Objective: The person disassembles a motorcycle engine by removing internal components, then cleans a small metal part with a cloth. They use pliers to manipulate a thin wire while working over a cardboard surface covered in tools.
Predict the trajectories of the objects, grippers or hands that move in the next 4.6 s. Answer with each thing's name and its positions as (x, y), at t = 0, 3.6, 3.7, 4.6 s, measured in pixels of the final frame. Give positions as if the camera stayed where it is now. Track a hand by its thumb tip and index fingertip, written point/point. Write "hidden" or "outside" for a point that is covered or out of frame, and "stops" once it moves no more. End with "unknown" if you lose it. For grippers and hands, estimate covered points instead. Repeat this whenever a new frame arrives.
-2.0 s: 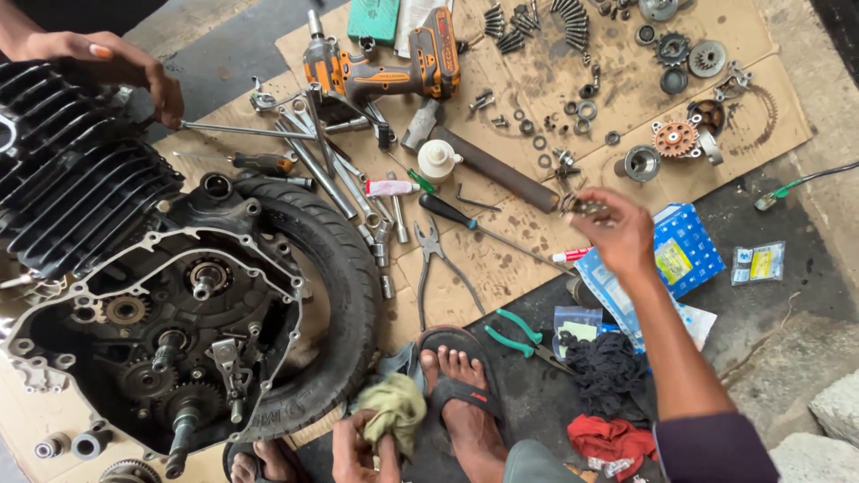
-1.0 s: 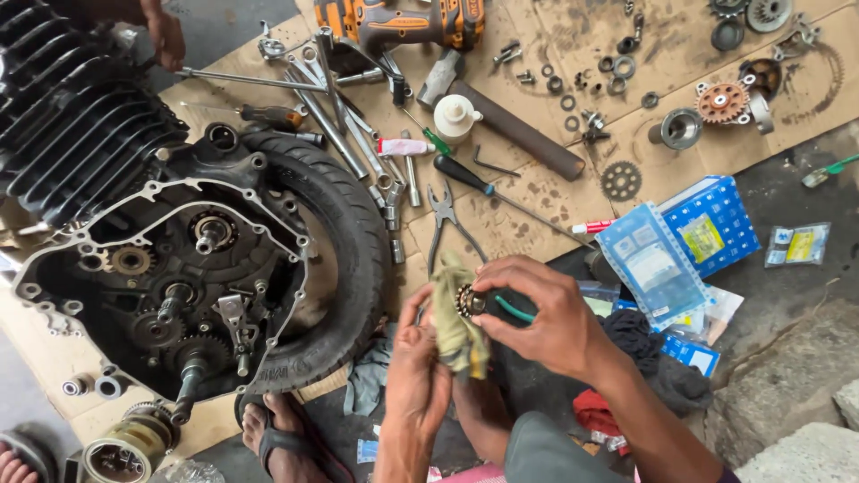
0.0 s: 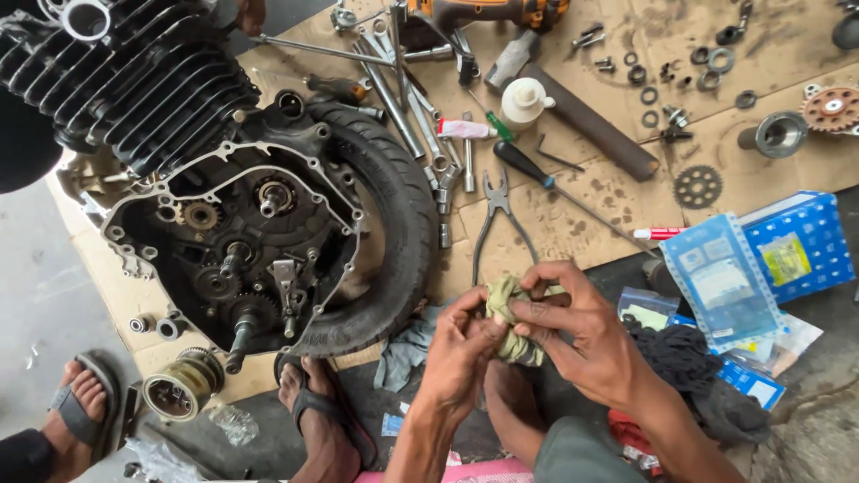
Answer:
olive-green cloth rag: (513, 322) outside outside outside
right hand: (519, 325)/(509, 311) outside outside outside

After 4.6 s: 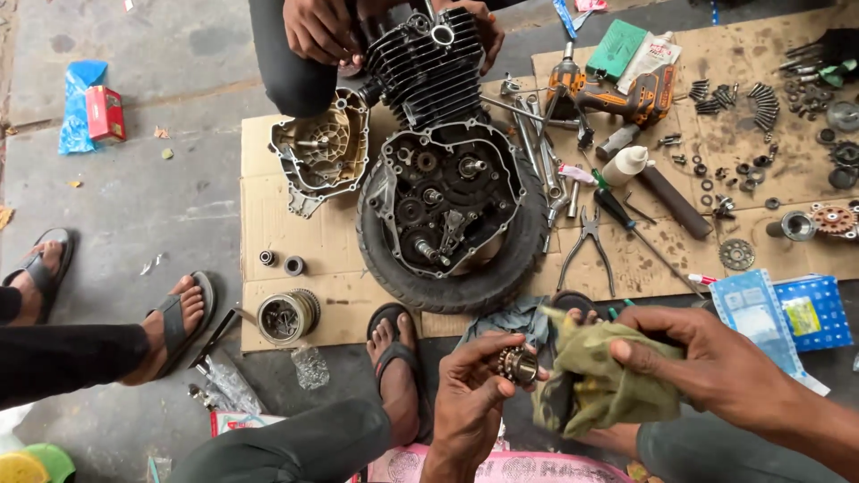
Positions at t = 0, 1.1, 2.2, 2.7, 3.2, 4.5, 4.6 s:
olive-green cloth rag: (607, 378) (558, 347) (536, 341) (521, 333) (511, 327) (493, 341) (498, 347)
small metal gear with hub: (518, 365) (551, 383) (542, 365) (557, 348) (534, 344) (519, 377) (528, 380)
left hand: (510, 382)/(519, 338) (540, 366)/(562, 388) (529, 364)/(529, 349) (278, 160)/(314, 167) (483, 340)/(503, 324) (516, 384)/(513, 355) (522, 391)/(522, 358)
right hand: (613, 355)/(614, 365) (598, 421)/(576, 395) (591, 384)/(570, 368) unknown

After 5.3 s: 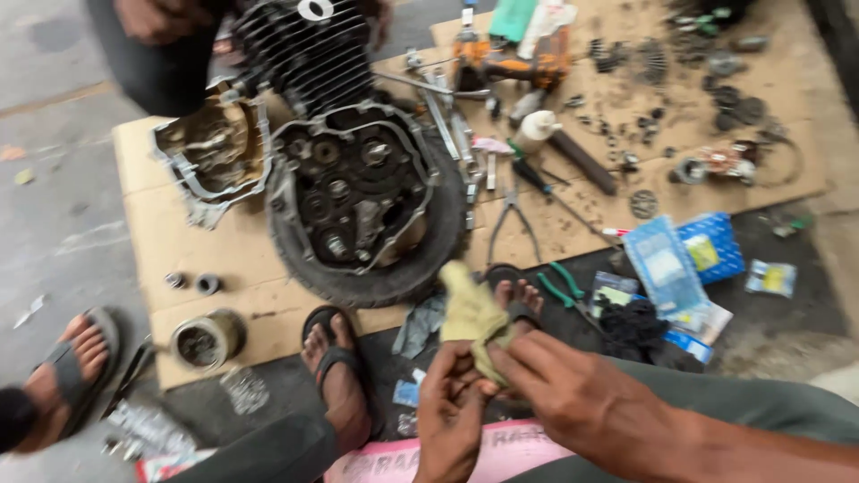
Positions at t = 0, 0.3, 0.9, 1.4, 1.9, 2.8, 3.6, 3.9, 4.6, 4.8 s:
olive-green cloth rag: (474, 319) (517, 353) (508, 328) (492, 346) (504, 405) (486, 369) (395, 393) (305, 426) (230, 444) (230, 444)
small metal gear with hub: hidden hidden (466, 369) (474, 378) (483, 388) hidden outside outside hidden hidden
left hand: (494, 381)/(490, 351) (489, 374)/(486, 344) (469, 381)/(462, 357) (466, 375)/(467, 345) (482, 386)/(486, 376) (476, 378)/(496, 367) outside outside (197, 422)/(198, 419) (196, 420)/(201, 411)
right hand: (523, 398)/(495, 350) (539, 397)/(518, 359) (530, 380)/(519, 366) (520, 394)/(495, 365) (509, 392)/(495, 379) (526, 406)/(505, 378) (460, 384)/(469, 361) (358, 413)/(344, 393) (253, 415)/(255, 406) (258, 417)/(261, 409)

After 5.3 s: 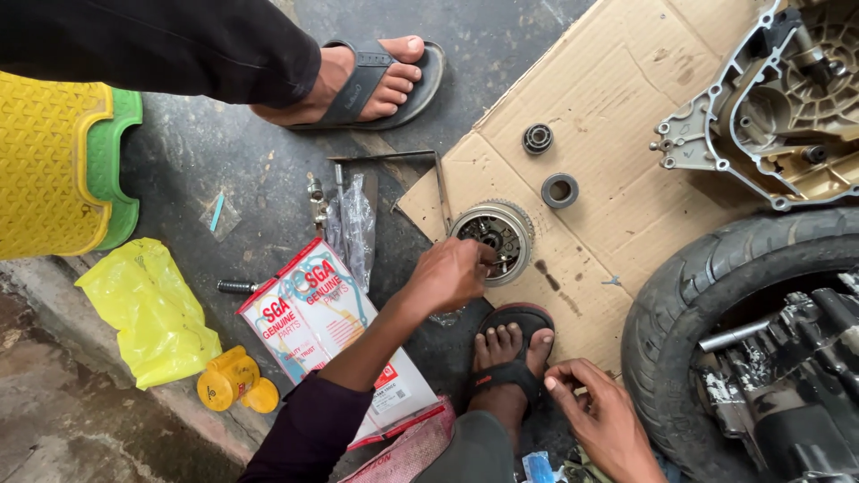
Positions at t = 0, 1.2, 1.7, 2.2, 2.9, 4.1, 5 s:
olive-green cloth rag: (582, 471) outside outside outside outside outside outside
left hand: (481, 268)/(493, 257) (391, 309)/(394, 295) outside outside outside outside outside
right hand: (549, 382)/(553, 375) outside outside outside outside outside outside

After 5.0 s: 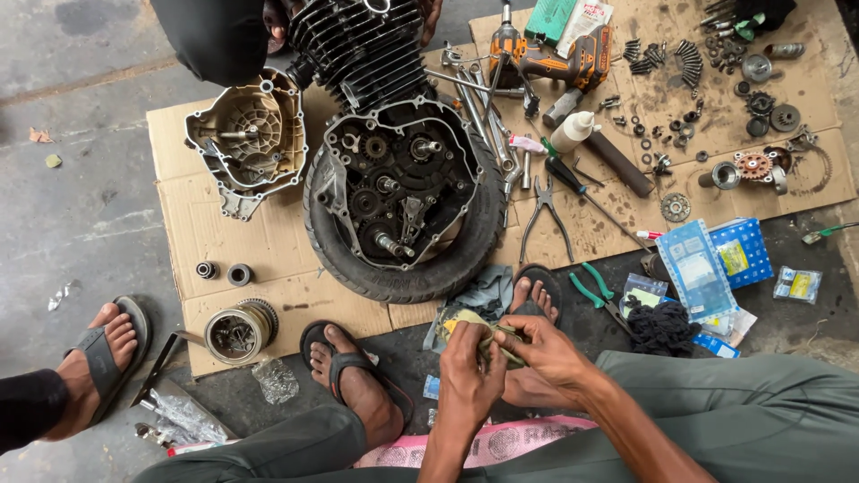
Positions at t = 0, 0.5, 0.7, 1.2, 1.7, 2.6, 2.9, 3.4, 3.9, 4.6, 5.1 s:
olive-green cloth rag: (481, 335) (493, 336) (491, 337) (488, 326) (505, 329) (506, 340) (488, 353) stops
green-handled needle-nose pliers: (605, 302) (605, 302) (605, 302) (605, 302) (605, 302) (605, 302) (605, 302) (598, 302) (587, 296) (621, 275) (557, 302)
thin metal wire: hidden hidden hidden hidden hidden hidden hidden hidden hidden (473, 311) (445, 311)
left hand: (493, 342)/(492, 336) (492, 335)/(485, 325) (491, 335)/(490, 325) (495, 333)/(490, 323) (502, 324)/(503, 317) (498, 322)/(498, 320) (502, 328)/(499, 319) (479, 321)/(482, 314) (470, 314)/(473, 311) (462, 307)/(465, 303) (431, 300)/(438, 296)
right hand: (496, 337)/(496, 346) (494, 331)/(490, 340) (499, 336)/(488, 336) (495, 318)/(478, 334) (515, 314)/(491, 325) (505, 329)/(502, 334) (530, 308)/(521, 303) (580, 286)/(576, 299) (571, 306)/(569, 307) (617, 316)/(594, 302) (579, 327)/(528, 308)

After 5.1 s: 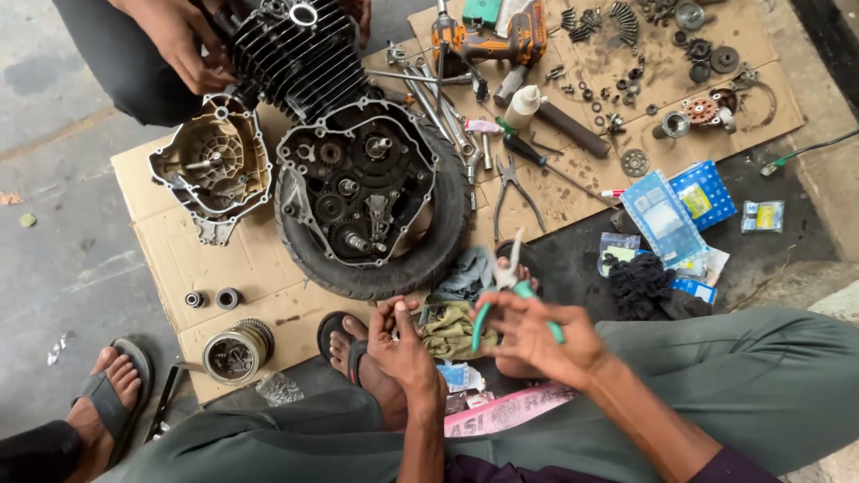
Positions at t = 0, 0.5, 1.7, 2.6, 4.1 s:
green-handled needle-nose pliers: (507, 280) (477, 318) (520, 342) (516, 343) (525, 350)
thin metal wire: (416, 310) (417, 299) (434, 323) (432, 326) (442, 333)
left hand: (400, 302)/(407, 298) (404, 305)/(404, 295) (429, 327)/(432, 321) (426, 331)/(430, 327) (436, 342)/(438, 328)
right hand: (536, 301)/(489, 293) (480, 300)/(474, 313) (564, 376)/(541, 340) (575, 375)/(541, 339) (570, 377)/(542, 348)

